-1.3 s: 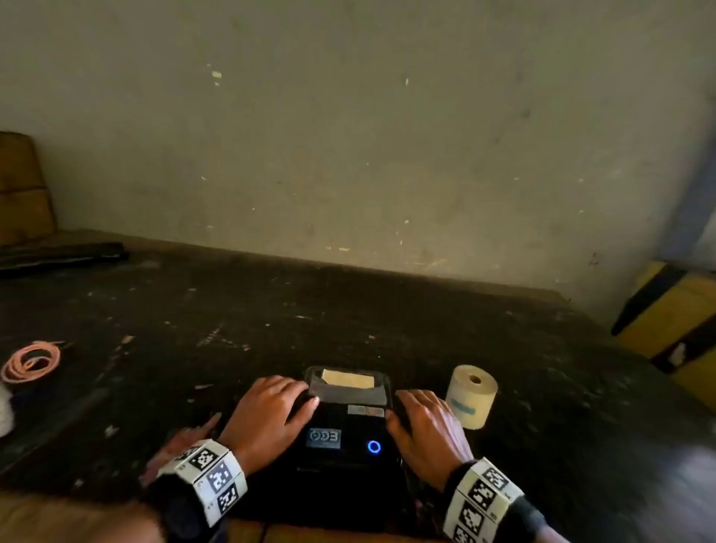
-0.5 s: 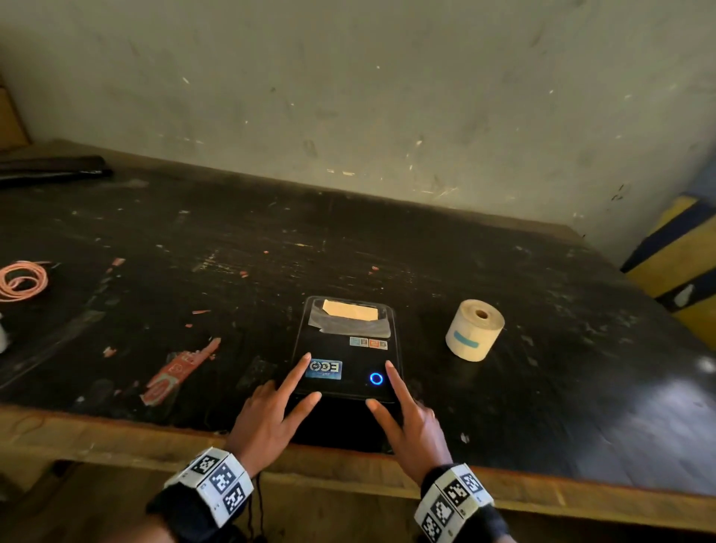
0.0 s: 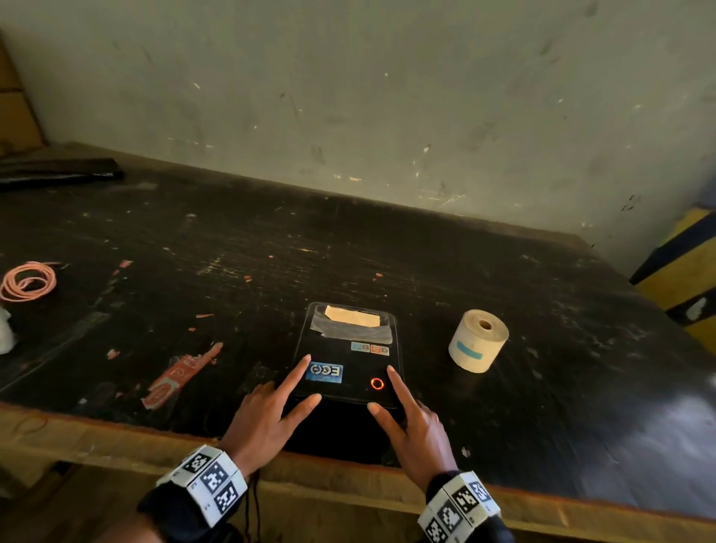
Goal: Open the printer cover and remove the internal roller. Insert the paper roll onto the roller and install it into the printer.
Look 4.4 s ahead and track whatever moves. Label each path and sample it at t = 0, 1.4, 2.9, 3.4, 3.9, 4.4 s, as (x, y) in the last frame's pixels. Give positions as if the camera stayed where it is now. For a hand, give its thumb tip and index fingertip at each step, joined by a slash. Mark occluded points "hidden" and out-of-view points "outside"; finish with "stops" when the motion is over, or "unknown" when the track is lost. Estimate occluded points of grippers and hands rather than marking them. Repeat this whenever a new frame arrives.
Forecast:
black label printer with hinged cover: (348, 352) (358, 271) stops
brown cardboard core tube: hidden (347, 339) (500, 380) (515, 396) (520, 404) (486, 373)
black roller spindle: hidden hidden (523, 378) (543, 400) (543, 399) (541, 408)
black roller end plate: hidden hidden (469, 368) (437, 394) hidden hidden
left hand: (317, 399)/(311, 350) (316, 332)/(313, 303) (479, 367)/(460, 346) (445, 392)/(429, 375) (512, 404)/(504, 387) (476, 377)/(469, 367)
right hand: (374, 408)/(388, 361) (377, 345)/(387, 299) (514, 402)/(504, 375) (539, 414)/(527, 391) (539, 415)/(524, 391) (564, 420)/(549, 405)

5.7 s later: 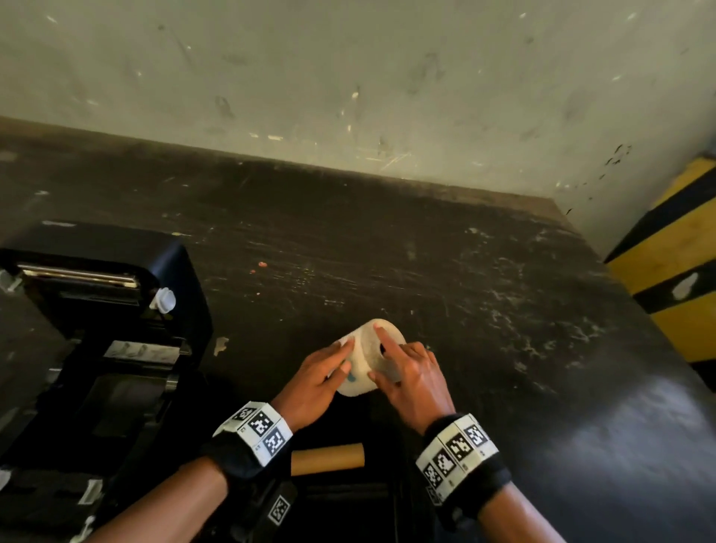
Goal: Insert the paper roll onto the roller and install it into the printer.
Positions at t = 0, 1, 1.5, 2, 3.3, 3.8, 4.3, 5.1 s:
white paper roll: (367, 357) (346, 377) (345, 381) (344, 373) (345, 373) (343, 375) (342, 379) (345, 369)
black roller spindle: (352, 493) (352, 493) (352, 493) (352, 493) (352, 493) (351, 492) (430, 418) (390, 376)
blue tape strip: (350, 375) (345, 374) (344, 385) (346, 385) hidden hidden (443, 503) hidden
left hand: (352, 363)/(356, 337) (333, 392)/(338, 357) (329, 417)/(336, 378) (335, 386)/(340, 352) (331, 386)/(338, 350) (325, 388)/(336, 352) (319, 391)/(332, 357) (332, 380)/(340, 346)
right hand: (373, 373)/(377, 322) (368, 391)/(379, 349) (347, 381)/(347, 364) (350, 389)/(348, 388) (410, 475)/(412, 441) (391, 484)/(397, 480) (456, 428)/(467, 428) (394, 390)/(390, 376)

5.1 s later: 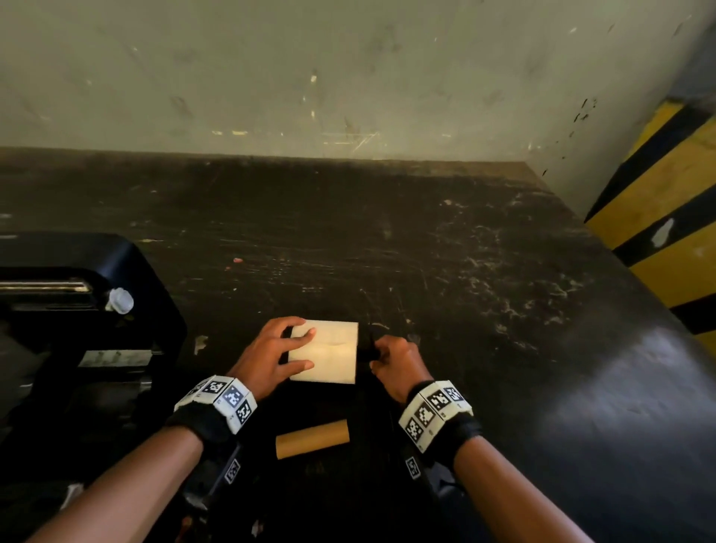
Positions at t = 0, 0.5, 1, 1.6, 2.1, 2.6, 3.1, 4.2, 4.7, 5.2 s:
black roller spindle: (367, 352) (363, 343) (328, 350) (284, 358) (283, 359) hidden hidden hidden hidden hidden
black roller end plate: hidden hidden hidden hidden (244, 441) (260, 385) (287, 347) hidden hidden hidden
left hand: (309, 363)/(314, 329) (311, 357)/(315, 322) (312, 363)/(312, 326) (254, 409)/(255, 380) (252, 442)/(240, 417) (260, 399)/(250, 387) (276, 364)/(280, 340) (307, 351)/(300, 321) (309, 362)/(304, 332) (308, 373)/(305, 341)
right hand: (372, 364)/(367, 352) (355, 355)/(344, 326) (334, 345)/(342, 315) (334, 348)/(345, 317) (334, 352)/(345, 321) (334, 345)/(346, 314) (333, 339)/(345, 312) (333, 340)/(346, 312) (331, 350)/(347, 318) (333, 361)/(348, 330)

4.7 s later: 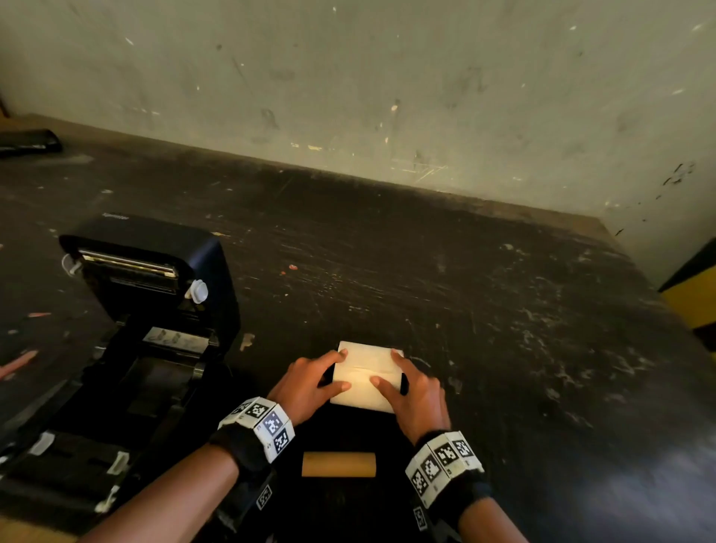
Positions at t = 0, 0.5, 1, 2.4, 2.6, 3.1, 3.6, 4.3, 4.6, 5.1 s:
white paper roll: (367, 376) (367, 380) (280, 381) (108, 371) (111, 376) (112, 385) (98, 385) (93, 391) (107, 390) (102, 391)
left hand: (351, 385)/(350, 352) (348, 395)/(349, 362) (255, 410)/(257, 362) (80, 394)/(99, 356) (83, 396)/(107, 356) (79, 406)/(102, 369) (49, 402)/(70, 385) (56, 408)/(58, 391) (63, 412)/(62, 400) (56, 415)/(57, 391)
right hand: (375, 377)/(394, 348) (375, 389)/(393, 360) (290, 402)/(315, 353) (102, 387)/(140, 353) (103, 397)/(138, 364) (114, 399)/(148, 361) (116, 438)/(118, 415) (94, 444)/(106, 424) (128, 436)/(130, 420) (122, 436)/(131, 418)

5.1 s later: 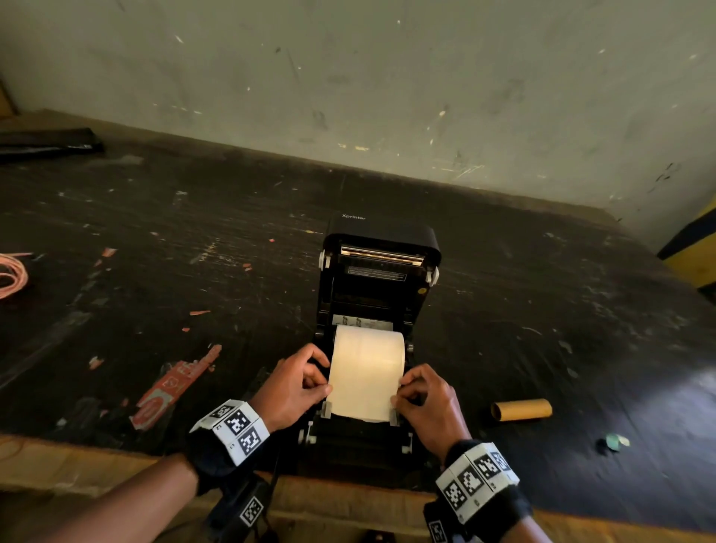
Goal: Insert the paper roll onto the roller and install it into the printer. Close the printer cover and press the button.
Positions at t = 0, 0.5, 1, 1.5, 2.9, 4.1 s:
white paper roll: (367, 364) (367, 364) (367, 366) (368, 367) (363, 368) (345, 480)
left hand: (334, 387)/(331, 367) (333, 388)/(332, 358) (334, 392)/(333, 343) (336, 386)/(339, 323) (346, 481)/(351, 460) (334, 318)/(326, 270)
right hand: (393, 397)/(400, 382) (390, 397)/(398, 382) (393, 396)/(401, 373) (393, 403)/(401, 367) (391, 480)/(377, 466) (420, 323)/(437, 271)

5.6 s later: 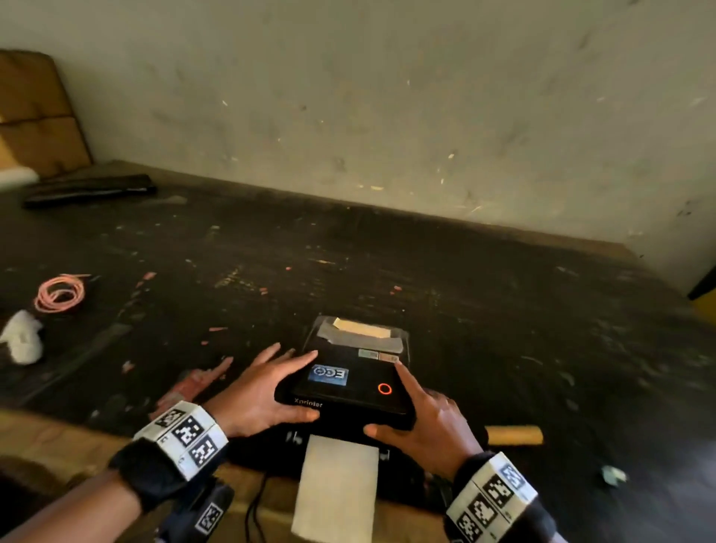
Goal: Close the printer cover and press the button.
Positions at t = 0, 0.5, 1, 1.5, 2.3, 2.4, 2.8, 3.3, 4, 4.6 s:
black label printer with hinged cover: (349, 369) (353, 390) stops
left hand: (327, 414)/(318, 347) (335, 455)/(313, 366) stops
right hand: (368, 426)/(397, 357) (358, 460)/(394, 380) (360, 464)/(394, 383) stops

